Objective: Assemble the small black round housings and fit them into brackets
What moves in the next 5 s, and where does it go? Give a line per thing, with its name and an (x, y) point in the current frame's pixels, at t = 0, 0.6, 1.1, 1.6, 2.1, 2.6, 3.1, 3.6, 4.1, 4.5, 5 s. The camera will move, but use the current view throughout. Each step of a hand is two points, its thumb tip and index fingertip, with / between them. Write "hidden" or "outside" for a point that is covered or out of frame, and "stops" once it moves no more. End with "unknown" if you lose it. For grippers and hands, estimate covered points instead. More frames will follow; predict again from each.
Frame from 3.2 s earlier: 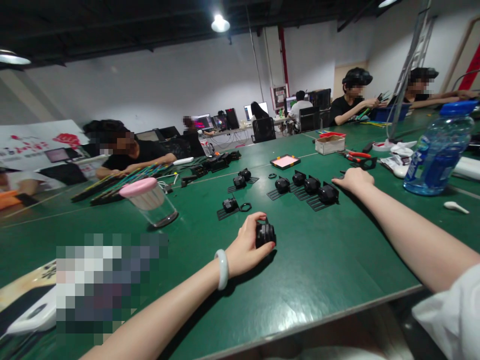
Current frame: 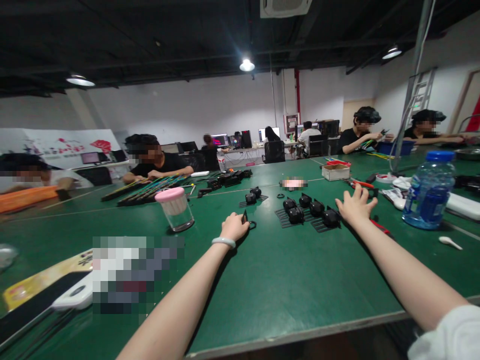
black round housing with bracket: (243, 219) (269, 234) (281, 243) (275, 238) (274, 238) (275, 242) (277, 239) stops
black hexagonal ring nut: (252, 225) (279, 242) (280, 251) (282, 271) stops
left hand: (247, 222)/(244, 219) (276, 239)/(271, 242) (290, 251)/(280, 250) (278, 249)/(277, 235) (277, 248)/(275, 236) (283, 261)/(280, 232) (284, 251)/(278, 234) (284, 243)/(276, 234) (289, 247)/(279, 239) (291, 246)/(279, 235) (292, 252)/(285, 228)
right hand: (340, 200)/(348, 195) (301, 216)/(295, 211) (289, 246)/(288, 246) (284, 243)/(285, 245) (284, 253)/(274, 229) (285, 252)/(276, 238) (283, 247)/(277, 242) (285, 241)/(280, 234) (286, 243)/(280, 237) (292, 245)/(281, 238) (288, 248)/(284, 238)

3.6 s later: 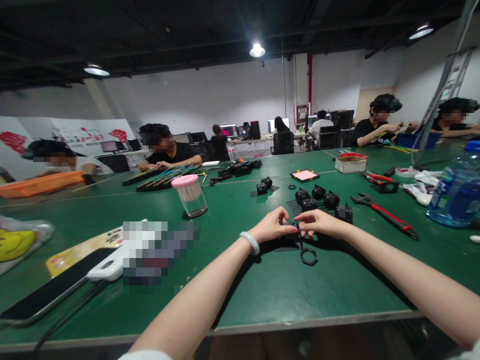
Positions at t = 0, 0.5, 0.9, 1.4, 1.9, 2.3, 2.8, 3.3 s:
black hexagonal ring nut: (309, 257) (309, 257) (309, 257) (309, 257) (309, 257) (307, 257) (297, 241) (293, 240)
left hand: (297, 231)/(289, 222) (302, 235)/(291, 226) (305, 234)/(291, 223) (306, 240)/(298, 217) (296, 246)/(294, 227) (289, 240)/(289, 225) stops
right hand: (299, 228)/(292, 222) (300, 231)/(293, 224) (306, 233)/(294, 226) (301, 235)/(297, 226) (304, 242)/(305, 232) (316, 271)/(299, 248) (303, 249)/(300, 236) (301, 243)/(294, 234)

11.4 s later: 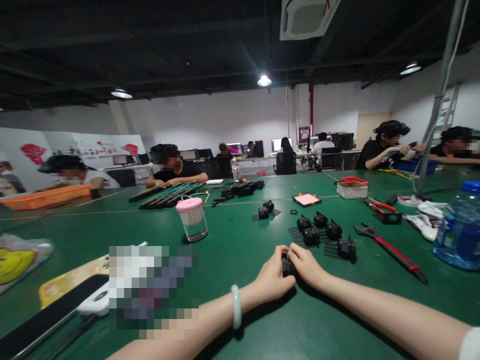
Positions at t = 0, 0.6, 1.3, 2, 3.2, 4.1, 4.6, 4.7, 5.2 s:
right hand: (287, 251)/(293, 260) (290, 253)/(289, 261) (297, 276)/(284, 265) (292, 271)/(285, 260) (298, 280)/(286, 264) (298, 276)/(285, 264) stops

